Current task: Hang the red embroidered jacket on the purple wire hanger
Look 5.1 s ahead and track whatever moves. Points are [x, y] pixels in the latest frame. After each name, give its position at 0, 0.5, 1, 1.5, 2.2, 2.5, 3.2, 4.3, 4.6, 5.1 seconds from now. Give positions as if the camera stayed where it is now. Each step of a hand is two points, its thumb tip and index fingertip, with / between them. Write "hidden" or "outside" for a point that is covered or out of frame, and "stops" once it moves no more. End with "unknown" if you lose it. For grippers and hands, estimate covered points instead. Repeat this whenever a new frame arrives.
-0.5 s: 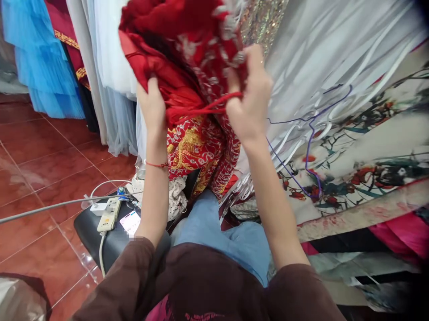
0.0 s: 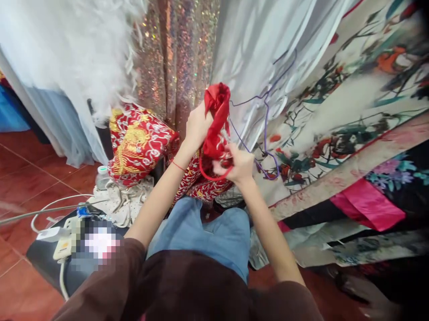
red embroidered garment with red waistband: [209, 156] [221, 168] [229, 168] [239, 172] [248, 173] [250, 173] [244, 173] [230, 164] [232, 164] [236, 159]
purple wire hanger: [264, 99] [264, 99] [264, 99] [264, 99] [271, 98] [273, 99] [271, 99] [266, 99] [269, 99] [272, 99]
left hand: [210, 110]/[214, 107] [219, 125]/[218, 127] [230, 135]/[225, 134] [227, 137]/[215, 140] [231, 143]/[219, 146] [237, 145]/[225, 149] [228, 145]/[221, 131] [194, 107]/[195, 107] [196, 101]/[195, 107] [215, 89]/[215, 101]
right hand: [219, 156]/[222, 149] [253, 181]/[251, 166] [266, 183]/[261, 177] [302, 167]/[299, 165] [327, 150]/[321, 148] [322, 132]/[311, 133] [286, 135]/[287, 142] [276, 136]/[278, 143] [276, 137]/[279, 145] [285, 138]/[288, 144]

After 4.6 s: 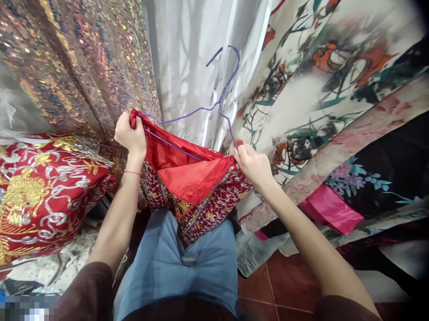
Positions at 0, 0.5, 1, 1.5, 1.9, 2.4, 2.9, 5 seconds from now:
red embroidered garment with red waistband: [193, 187] [193, 184] [191, 187] [196, 182] [198, 181] [191, 177] [193, 174] [205, 172]
left hand: [135, 116]/[134, 124] [145, 104]/[151, 118] unknown
right hand: [234, 149]/[239, 155] [242, 150]/[248, 154] [242, 175]/[247, 156] [253, 153]/[257, 156] [251, 142]/[259, 151] [228, 170]/[224, 158] [217, 154]/[210, 155] [181, 137]/[176, 132]

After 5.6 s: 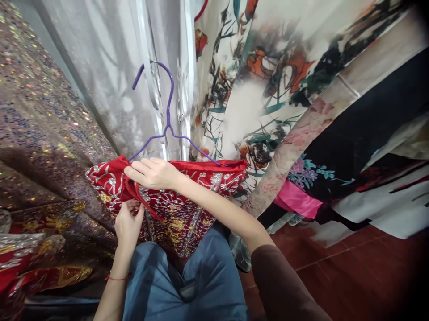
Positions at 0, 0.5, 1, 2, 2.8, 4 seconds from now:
red embroidered garment with red waistband: [176, 205] [174, 205] [171, 207] [172, 208] [174, 210] [160, 220]
left hand: [143, 202]/[138, 202] [132, 204]/[133, 212] [116, 199]/[114, 209] [112, 209]/[114, 207] [123, 212]/[118, 209] [100, 194]/[96, 201]
right hand: [134, 174]/[126, 169] [136, 178]/[128, 174] [132, 195]/[115, 192] [115, 204]/[120, 204] [119, 205]/[122, 204] [111, 212]/[109, 210]

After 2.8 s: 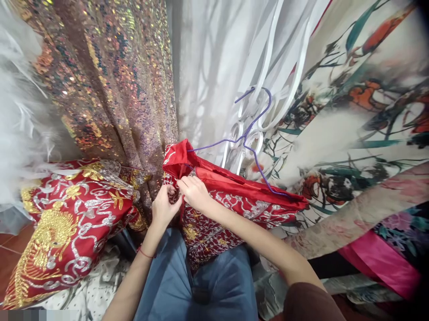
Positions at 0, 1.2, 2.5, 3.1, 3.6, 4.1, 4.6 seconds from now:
left hand: [178, 193]/[174, 189] [187, 172]/[179, 177] [108, 175]/[129, 185] [186, 184]/[186, 180] [186, 190]/[181, 195] [193, 166]/[191, 166] [188, 161]/[195, 166]
right hand: [179, 186]/[180, 187] [181, 189]/[179, 187] [190, 181]/[186, 178] [188, 183]/[186, 181] [197, 174]/[192, 172] [200, 174]/[196, 170] [210, 176]/[208, 172]

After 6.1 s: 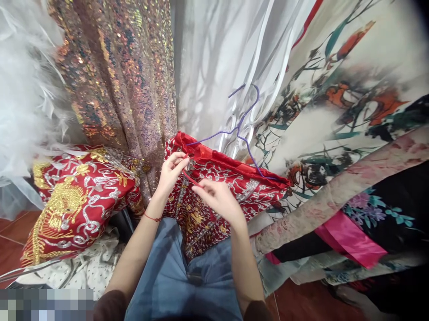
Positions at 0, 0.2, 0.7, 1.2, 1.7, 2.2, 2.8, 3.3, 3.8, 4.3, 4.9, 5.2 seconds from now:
left hand: [190, 159]/[187, 157] [189, 167]/[188, 170] [185, 163]/[185, 176] [191, 172]/[187, 173] [187, 165]/[183, 167] [194, 159]/[191, 158] [184, 144]/[182, 142] [175, 146]/[177, 150] [197, 171]/[193, 169] [187, 151]/[185, 154] [177, 143]/[177, 144] [184, 146]/[187, 135]
right hand: [192, 188]/[199, 198] [212, 132]/[203, 143] [185, 166]/[187, 178] unknown

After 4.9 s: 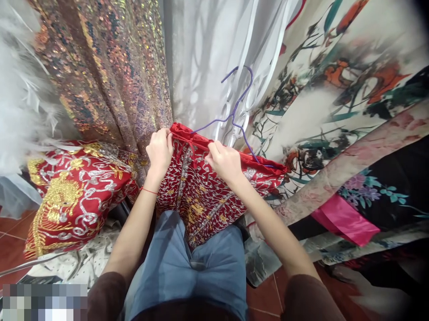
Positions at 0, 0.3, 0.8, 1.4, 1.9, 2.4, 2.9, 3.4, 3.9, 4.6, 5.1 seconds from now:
red embroidered garment with red waistband: [208, 185] [207, 183] [209, 180] [209, 177] [209, 180] [208, 180] [206, 184] [207, 194] [204, 188] [208, 194] [207, 201]
left hand: [173, 136]/[173, 137] [179, 138]/[182, 127] [170, 134]/[171, 128] [164, 128]/[164, 126] [170, 131]/[172, 142] [169, 133]/[172, 143] [168, 141]/[168, 131] [164, 157]/[166, 153] [162, 155]/[157, 152] [172, 143]/[171, 152] [174, 150]/[167, 161]
right hand: [213, 152]/[209, 153] [250, 171]/[252, 163] [275, 155]/[272, 155] [261, 138]/[260, 141] [266, 144]/[260, 153] [267, 144]/[259, 152] [265, 141]/[261, 142] [194, 165]/[194, 161] [170, 152]/[181, 151] [175, 154]/[185, 152] [175, 160]/[171, 157]

